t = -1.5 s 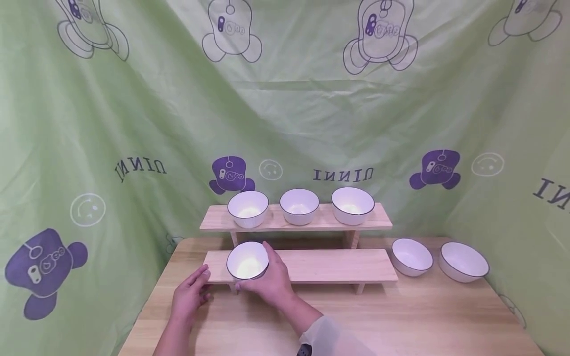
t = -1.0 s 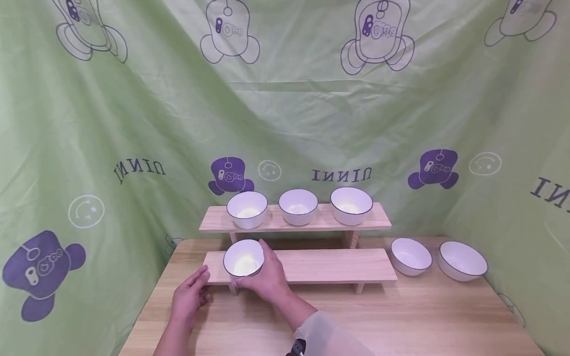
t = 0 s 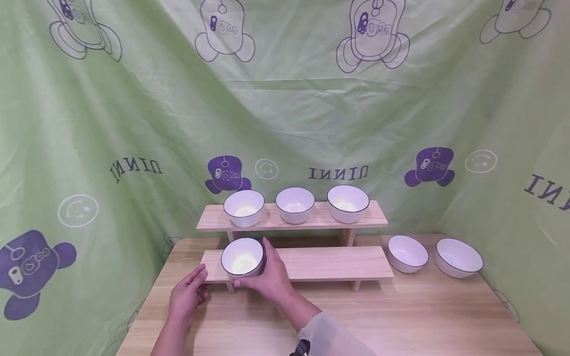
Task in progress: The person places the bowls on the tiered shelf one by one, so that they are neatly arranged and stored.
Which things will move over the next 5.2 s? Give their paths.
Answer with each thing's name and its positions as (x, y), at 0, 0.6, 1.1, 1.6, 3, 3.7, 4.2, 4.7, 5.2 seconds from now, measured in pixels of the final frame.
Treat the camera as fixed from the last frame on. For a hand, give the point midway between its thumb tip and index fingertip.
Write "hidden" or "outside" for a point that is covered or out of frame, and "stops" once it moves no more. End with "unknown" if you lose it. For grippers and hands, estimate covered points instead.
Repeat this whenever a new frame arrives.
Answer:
right hand: (250, 261) (258, 262) (269, 264) (278, 264) (295, 265) (309, 267) (316, 269) (320, 268) (343, 266)

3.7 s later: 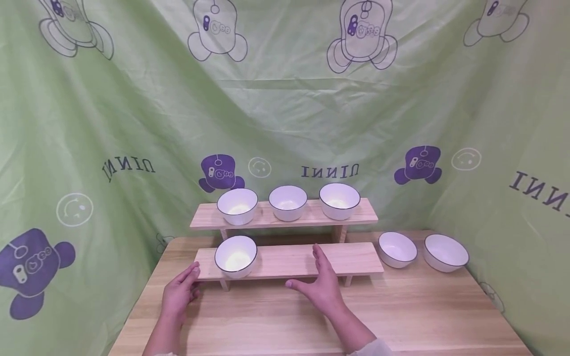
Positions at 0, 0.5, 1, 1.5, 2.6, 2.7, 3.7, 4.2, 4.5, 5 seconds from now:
right hand: (302, 263) (309, 265) (312, 264) (335, 262) (376, 256) (378, 256) (395, 253) (399, 253) stops

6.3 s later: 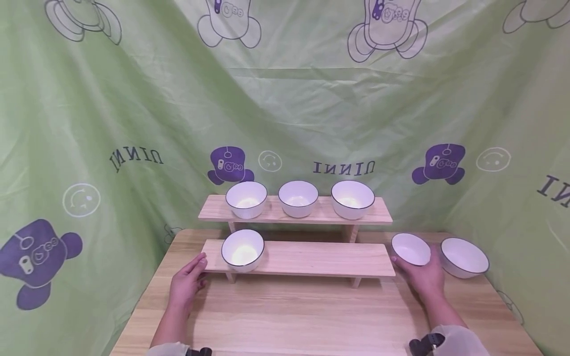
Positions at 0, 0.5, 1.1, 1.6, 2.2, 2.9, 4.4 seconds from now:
white bowl with dark rim: (411, 250) (413, 252) (412, 249) (412, 246) (407, 244) (391, 245) (359, 250)
right hand: (415, 253) (415, 254) (412, 250) (413, 247) (411, 245) (397, 246) (364, 253)

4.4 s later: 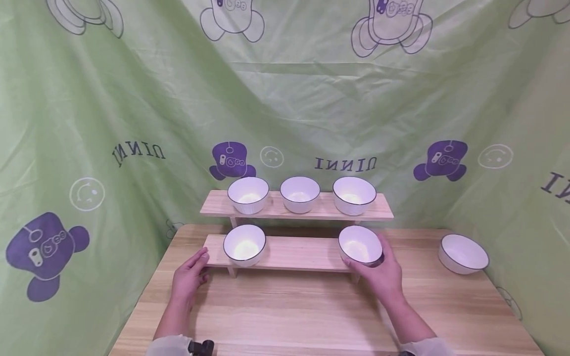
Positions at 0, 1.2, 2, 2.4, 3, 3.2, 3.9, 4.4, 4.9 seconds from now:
white bowl with dark rim: (360, 246) (323, 246) (304, 247) stops
right hand: (365, 249) (328, 249) (309, 250) (304, 247) (305, 248) (305, 248) (313, 250) (322, 251) (329, 252)

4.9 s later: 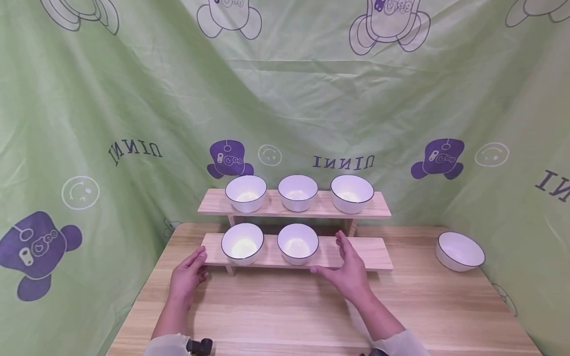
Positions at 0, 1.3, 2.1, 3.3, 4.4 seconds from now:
right hand: (327, 251) (353, 254) (370, 255) (396, 256) (423, 257)

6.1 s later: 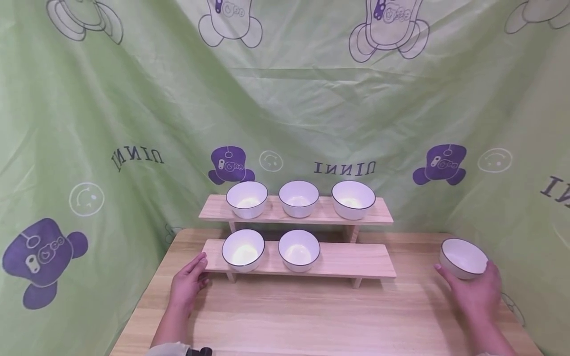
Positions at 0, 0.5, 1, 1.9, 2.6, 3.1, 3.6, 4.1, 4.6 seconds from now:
white bowl with dark rim: (464, 259) (465, 259) (465, 259) (465, 258) (463, 258) (463, 261) (461, 262) (454, 261) (444, 258)
right hand: (470, 264) (475, 263) (475, 263) (469, 260) (470, 261) (471, 264) (468, 264) (459, 262) (451, 260)

